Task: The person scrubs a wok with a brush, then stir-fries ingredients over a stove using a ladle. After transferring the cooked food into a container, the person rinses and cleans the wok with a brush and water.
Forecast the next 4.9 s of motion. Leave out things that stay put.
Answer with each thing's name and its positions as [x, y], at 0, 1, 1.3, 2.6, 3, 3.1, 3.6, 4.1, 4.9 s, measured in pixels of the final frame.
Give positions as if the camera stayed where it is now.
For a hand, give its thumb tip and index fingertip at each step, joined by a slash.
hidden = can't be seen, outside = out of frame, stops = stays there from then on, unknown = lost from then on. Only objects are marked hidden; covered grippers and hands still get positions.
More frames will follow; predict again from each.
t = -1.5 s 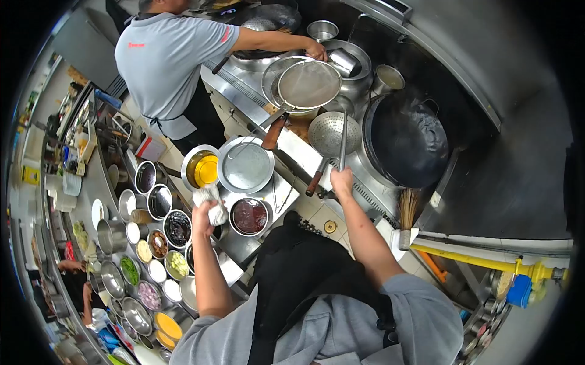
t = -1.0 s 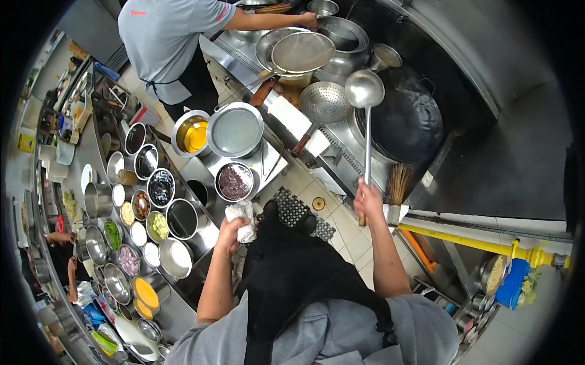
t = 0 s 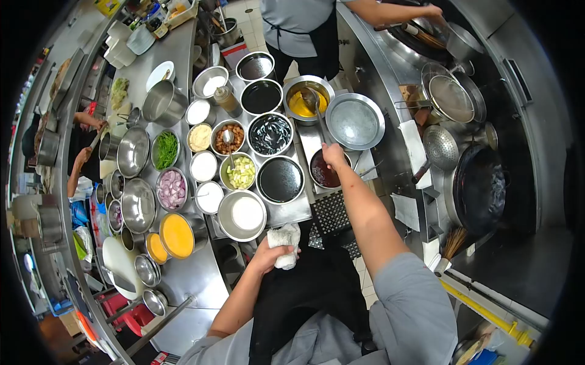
long steel ladle: [319, 119] [333, 110] [332, 110] [340, 108] [393, 92] [472, 112] [515, 231] [520, 237] [520, 242]
white cloth: [285, 245] [285, 234] [287, 232] [280, 235] [298, 231] [314, 229] [396, 236] [423, 250] [426, 253]
left hand: [291, 248]/[293, 235] [292, 239]/[296, 225] [293, 237]/[297, 222] [286, 240]/[292, 226] [303, 236]/[309, 225] [319, 235]/[323, 225] [399, 243]/[401, 233] [426, 257]/[428, 245] [430, 258]/[430, 248]
right hand: [323, 142]/[328, 155] [338, 141]/[342, 151] [336, 141]/[342, 151] [346, 136]/[342, 148] [407, 154]/[390, 165] [461, 186]/[440, 191] [490, 259]/[485, 263] [498, 259]/[495, 263] [496, 269]/[493, 273]

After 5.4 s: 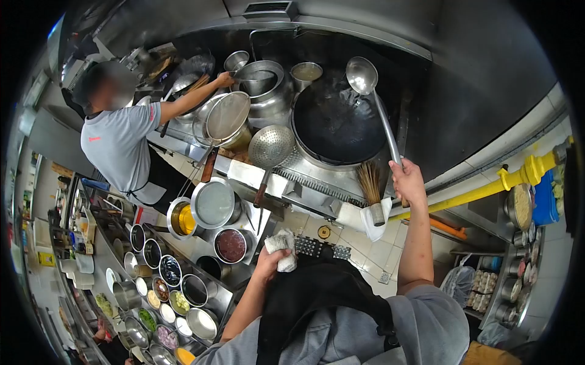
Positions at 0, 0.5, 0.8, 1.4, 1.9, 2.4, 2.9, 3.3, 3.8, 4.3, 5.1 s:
long steel ladle: [380, 110] [322, 109] [270, 129] [238, 143] [238, 143] [260, 145] [270, 134] [242, 120] [219, 120] [222, 119] [219, 128]
white cloth: [282, 249] [252, 222] [235, 217] [189, 175] [202, 166] [207, 159] [178, 145] [167, 146] [164, 154] [161, 162] [162, 167]
fine mesh strainer with wire handle: [228, 116] [228, 116] [228, 116] [228, 116] [224, 115] [225, 112] [202, 88] [193, 81] [194, 88] [187, 98] [184, 106]
large strainer with wooden handle: [218, 120] [218, 120] [218, 120] [218, 120] [213, 121] [213, 122] [181, 105] [173, 98] [174, 103] [169, 111] [167, 118]
left hand: [288, 252]/[288, 239] [256, 225]/[259, 214] [236, 217]/[240, 210] [186, 172]/[196, 164] [199, 158]/[211, 154] [210, 156]/[218, 155] [179, 143]/[191, 142] [169, 144]/[177, 140] [165, 155]/[173, 145] [162, 162]/[170, 153] [165, 167]/[170, 158]
right hand: [392, 162]/[394, 171] [333, 154]/[336, 164] [284, 167]/[288, 166] [229, 167]/[241, 169] [205, 178]/[215, 177] [264, 176]/[273, 176] [274, 167]/[281, 168] [272, 146]/[274, 137] [250, 122]/[248, 114] [242, 119]/[251, 120] [239, 124]/[243, 131]

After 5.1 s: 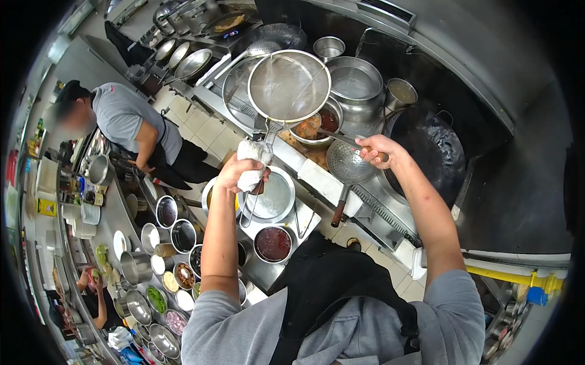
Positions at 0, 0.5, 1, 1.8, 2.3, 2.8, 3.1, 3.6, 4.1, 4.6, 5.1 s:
long steel ladle: [333, 135] [338, 139] [339, 142] [341, 149] [344, 145] [339, 123] [345, 122] [347, 118] [361, 104] [366, 121] [328, 139]
white cloth: [252, 163] [255, 170] [257, 174] [256, 176] [267, 170] [296, 159] [298, 159] [292, 165] [284, 170] [271, 156] [273, 145]
fine mesh strainer with wire handle: [289, 87] [290, 90] [287, 93] [270, 106] [263, 107] [303, 106] [314, 112] [313, 109] [307, 110] [301, 101] [307, 89]
large strainer with wooden handle: [259, 92] [259, 98] [254, 101] [243, 113] [243, 108] [280, 108] [291, 115] [290, 114] [281, 118] [271, 106] [276, 93]
fried meat pieces: [307, 127] [310, 123] [314, 119] [317, 126] [321, 121] [312, 97] [310, 106] [311, 104] [304, 106] [297, 96] [302, 83]
left hand: [259, 166]/[265, 154] [261, 170]/[268, 159] [265, 176]/[268, 163] [263, 176]/[264, 169] [273, 169]/[273, 162] [302, 157]/[304, 158] [302, 159]/[308, 161] [297, 166]/[304, 165] [290, 170]/[297, 167] [274, 154]/[284, 153] [277, 147]/[287, 143]
right hand: [357, 140]/[358, 149] [363, 149]/[357, 158] [361, 157]/[354, 162] [365, 160]/[357, 166] [376, 166]/[365, 171] [371, 150]/[363, 153] [360, 169]/[360, 161] [369, 176]/[375, 159] [385, 162]/[382, 149] [388, 159]/[384, 153] [341, 162]/[343, 167]

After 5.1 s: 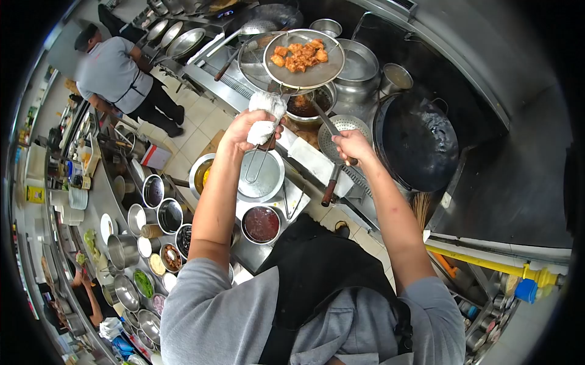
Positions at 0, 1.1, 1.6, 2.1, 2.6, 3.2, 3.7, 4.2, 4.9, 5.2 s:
long steel ladle: [322, 114] [317, 125] [314, 129] [321, 125] [374, 90] [353, 101] [358, 132] [349, 164] hidden hidden
white cloth: [265, 117] [262, 121] [262, 122] [260, 122] [249, 131] [282, 138] [228, 172] [287, 334] outside outside
fine mesh strainer with wire handle: [303, 59] [300, 64] [299, 64] [299, 63] [286, 73] [315, 88] [308, 91] stops
large strainer with wooden handle: [271, 63] [269, 67] [269, 67] [269, 65] [261, 75] [294, 88] stops
fried meat pieces: [299, 56] [296, 60] [295, 61] [297, 60] [283, 70] [311, 87] stops
left hand: [269, 118]/[280, 116] [266, 123]/[276, 124] [265, 123]/[275, 124] [263, 123]/[273, 124] [253, 133]/[261, 127] [288, 141]/[295, 141] [230, 165]/[234, 159] [285, 332]/[282, 326] outside outside
right hand: [335, 138]/[336, 144] [338, 160]/[336, 156] [333, 169]/[331, 165] [344, 160]/[342, 158] [403, 138]/[392, 131] [355, 164]/[363, 150] [357, 173]/[364, 164] [330, 229]/[340, 227] outside outside

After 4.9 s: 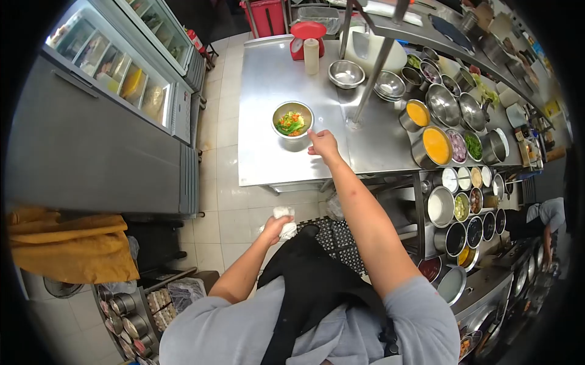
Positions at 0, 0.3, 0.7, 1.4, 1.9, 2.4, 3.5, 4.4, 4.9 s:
white cloth: [283, 223] [272, 224] [286, 212] [376, 267] [381, 299] [376, 288] [338, 207] [479, 320] [472, 329]
small steel bowl: [292, 120] [290, 119] [314, 108] outside outside outside [402, 86] hidden hidden
chopped mixed vegetables: [291, 123] [291, 123] [310, 111] outside outside stops
left hand: [292, 218]/[293, 217] [278, 219]/[279, 217] [292, 211]/[293, 206] [377, 272]/[379, 268] [381, 304]/[384, 297] [376, 294]/[378, 287] [344, 209]/[344, 203] [478, 325]/[476, 323] [471, 331]/[469, 331]
right hand: [308, 131]/[314, 135] [305, 124]/[309, 128] [328, 121]/[325, 122] outside outside outside [406, 99]/[401, 99] [416, 344]/[410, 336] [423, 359]/[420, 358]

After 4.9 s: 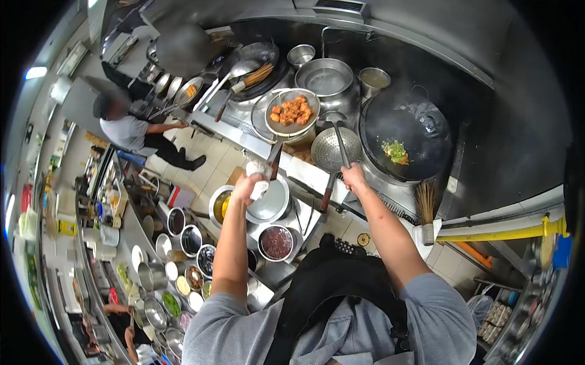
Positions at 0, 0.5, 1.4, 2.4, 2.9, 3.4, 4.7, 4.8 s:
long steel ladle: [340, 142] [418, 125] [443, 163] [423, 193] [420, 186] [407, 163] [409, 158] [416, 162]
white cloth: [258, 179] [279, 176] [259, 185] [394, 179] [393, 175] [380, 189] [381, 192] [371, 210]
fine mesh strainer with wire handle: [292, 112] [337, 97] [299, 102] [292, 111] stops
black wok: [405, 135] [405, 135] [405, 135] [408, 133] [407, 133] [404, 141] [404, 144] [396, 158]
fried meat pieces: [292, 111] [336, 96] [410, 145] [400, 136] [396, 134] [399, 130] [395, 127] [401, 116]
chopped mixed vegetables: [395, 151] [395, 151] [395, 151] [398, 154] [397, 153] [389, 152] [401, 118] [414, 107]
left hand: [261, 178]/[264, 174] [284, 179]/[287, 173] [266, 184]/[266, 179] [396, 170]/[403, 175] [399, 170]/[403, 172] [384, 188]/[386, 188] [382, 192]/[385, 191] [379, 201]/[381, 198]
right hand: [342, 167]/[344, 170] [409, 187]/[409, 190] [434, 229]/[433, 220] [443, 243]/[449, 225] [439, 243]/[442, 233] [417, 210]/[425, 202] [415, 211]/[423, 201] [422, 215]/[431, 205]

